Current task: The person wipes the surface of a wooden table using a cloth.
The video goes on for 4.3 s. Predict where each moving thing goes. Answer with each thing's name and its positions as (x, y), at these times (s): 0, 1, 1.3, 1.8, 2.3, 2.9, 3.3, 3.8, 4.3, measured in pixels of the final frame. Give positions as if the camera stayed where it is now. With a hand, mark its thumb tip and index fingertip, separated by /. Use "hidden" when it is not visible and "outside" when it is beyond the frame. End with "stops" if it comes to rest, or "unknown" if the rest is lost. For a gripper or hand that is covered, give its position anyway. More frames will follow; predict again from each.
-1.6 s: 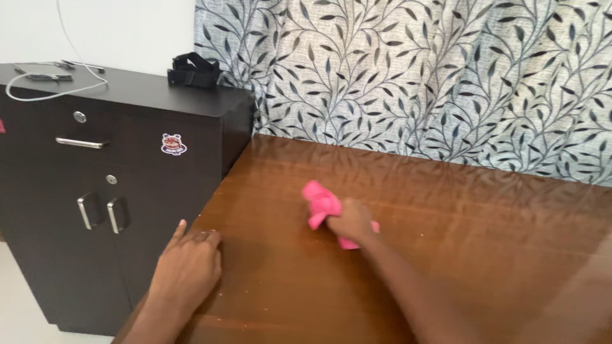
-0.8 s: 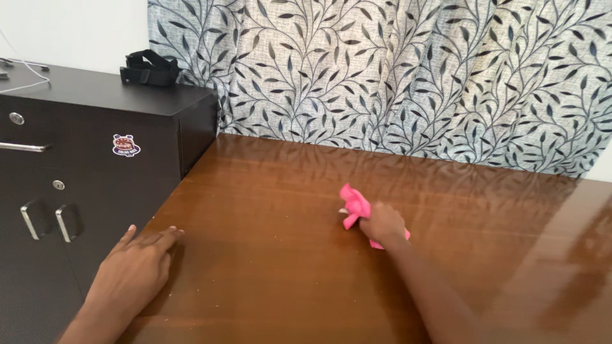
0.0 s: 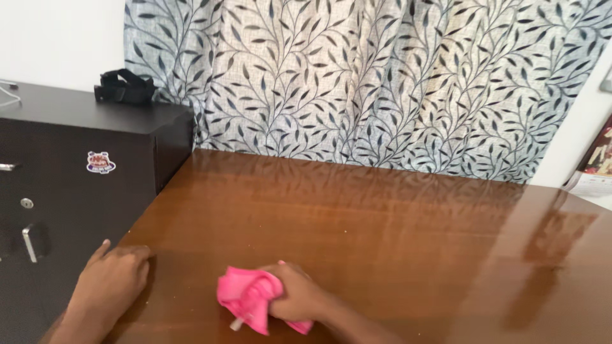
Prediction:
pink cloth: (256, 294) (277, 232) (274, 230) (300, 272) (280, 292) (256, 230) (248, 219) (252, 190) (232, 235)
left hand: (142, 260)/(149, 250) (149, 264)/(152, 261) (145, 263)/(152, 258) (143, 257)/(148, 256) (149, 263)/(149, 268) (158, 261)/(161, 262) (155, 253)/(155, 251) (154, 233)/(152, 221) (174, 226)/(166, 209)
right hand: (260, 300)/(254, 288) (282, 239)/(283, 234) (276, 240)/(280, 235) (304, 284)/(295, 271) (283, 297)/(285, 283) (257, 237)/(263, 230) (248, 226)/(256, 219) (255, 198)/(259, 193) (242, 242)/(234, 224)

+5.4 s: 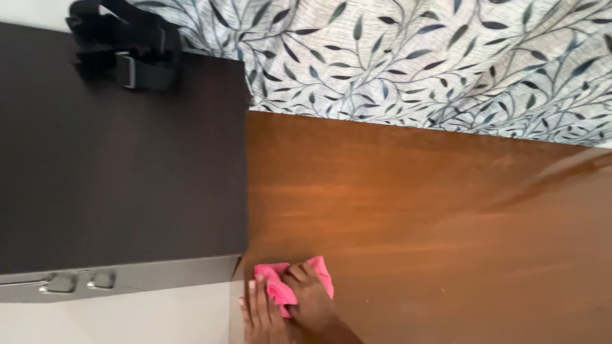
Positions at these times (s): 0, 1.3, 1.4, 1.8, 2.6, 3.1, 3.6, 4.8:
pink cloth: (284, 286) (271, 256) (272, 255) (271, 246) (267, 218) (256, 198) (248, 194) (279, 155)
left hand: (283, 301)/(267, 282) (274, 308)/(274, 286) (271, 310)/(274, 285) (269, 285)/(271, 275) (281, 169)/(282, 168) (270, 143)/(279, 141) (255, 122)/(278, 114) (256, 111)/(271, 88)
right hand: (283, 293)/(279, 278) (276, 268)/(268, 244) (276, 266)/(268, 243) (273, 259)/(270, 237) (258, 230)/(266, 212) (255, 212)/(260, 191) (247, 210)/(247, 188) (245, 148)/(249, 131)

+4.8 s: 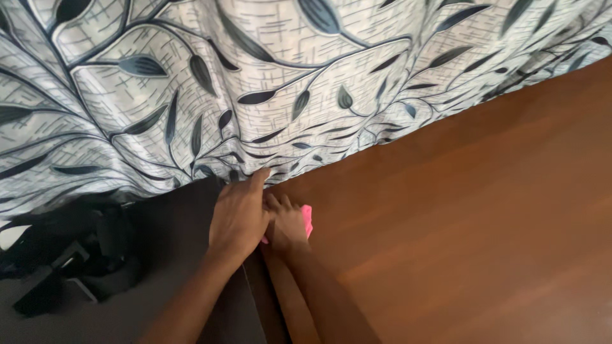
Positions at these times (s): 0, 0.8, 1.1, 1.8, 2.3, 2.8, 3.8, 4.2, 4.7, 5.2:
pink cloth: (304, 221) (294, 194) (281, 210) (293, 194) (310, 179) (316, 183) (296, 240) (303, 226) (289, 254) (289, 278)
left hand: (261, 205)/(265, 170) (266, 201)/(269, 165) (265, 207)/(269, 163) (269, 201)/(272, 165) (260, 201)/(274, 173) (264, 203)/(280, 184) (261, 203)/(275, 189) stops
right hand: (264, 231)/(259, 209) (294, 204)/(292, 184) (282, 211)/(275, 189) (292, 204)/(290, 183) (310, 184)/(310, 166) (321, 181)/(315, 179) (304, 248)/(297, 227) (312, 229)/(314, 213) (300, 269)/(292, 247) (292, 278)/(288, 271)

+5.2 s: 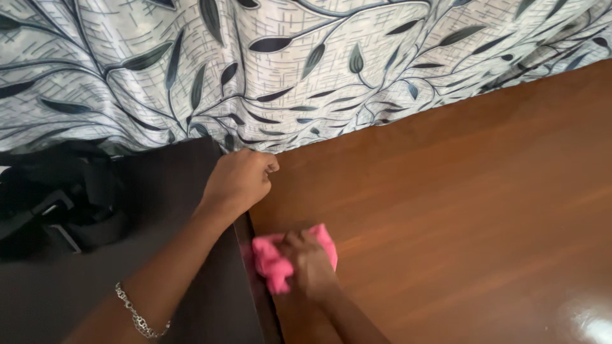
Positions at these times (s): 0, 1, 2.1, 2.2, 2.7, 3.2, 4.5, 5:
pink cloth: (282, 260) (280, 290) (313, 291) (305, 316) (372, 261) (404, 240) (348, 238) (347, 225)
left hand: (261, 177)/(274, 170) (255, 178)/(266, 172) (257, 183)/(266, 177) (257, 183)/(266, 177) (257, 184)/(266, 177) (254, 184)/(266, 177) (259, 187)/(272, 182) (259, 195)/(272, 189)
right hand: (285, 261)/(282, 253) (283, 278)/(293, 273) (315, 291)/(322, 279) (305, 310)/(315, 297) (365, 270)/(372, 257) (393, 250)/(398, 231) (353, 247)/(354, 226) (357, 234)/(358, 213)

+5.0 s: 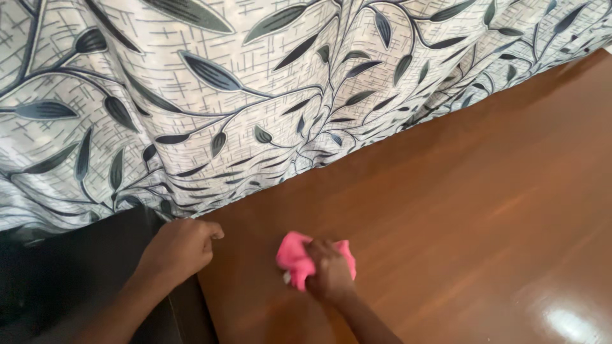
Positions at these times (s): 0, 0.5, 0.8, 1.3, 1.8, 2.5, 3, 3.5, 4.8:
pink cloth: (304, 261) (282, 255) (310, 210) (264, 229) (329, 182) (290, 204) (339, 169) (320, 207) (359, 241)
left hand: (203, 246)/(218, 237) (208, 247)/(222, 238) (239, 254)/(245, 246) (237, 262)/(239, 263) (243, 257)/(255, 238) (238, 244)/(250, 233) (241, 248)/(254, 229) (240, 244)/(255, 229) (229, 242)/(251, 227)
right hand: (314, 268)/(313, 247) (292, 257)/(291, 237) (311, 223)/(310, 199) (267, 242)/(263, 218) (329, 191)/(327, 167) (293, 216)/(288, 199) (337, 175)/(339, 160) (340, 200)/(319, 214) (360, 247)/(362, 231)

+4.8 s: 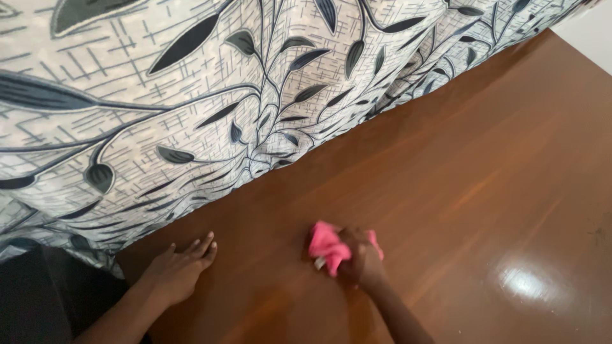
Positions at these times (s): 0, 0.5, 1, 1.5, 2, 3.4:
pink cloth: (335, 247) (325, 238) (324, 233) (294, 243) (244, 252) (133, 260)
left hand: (186, 269)/(212, 246) (185, 266)/(212, 244) (184, 264)/(213, 242) (184, 267)/(211, 243) (184, 257)/(209, 236) (104, 220)/(128, 199)
right hand: (336, 254)/(337, 237) (321, 247)/(331, 231) (317, 246)/(324, 233) (283, 261)/(285, 242) (242, 273)/(243, 253) (130, 274)/(119, 250)

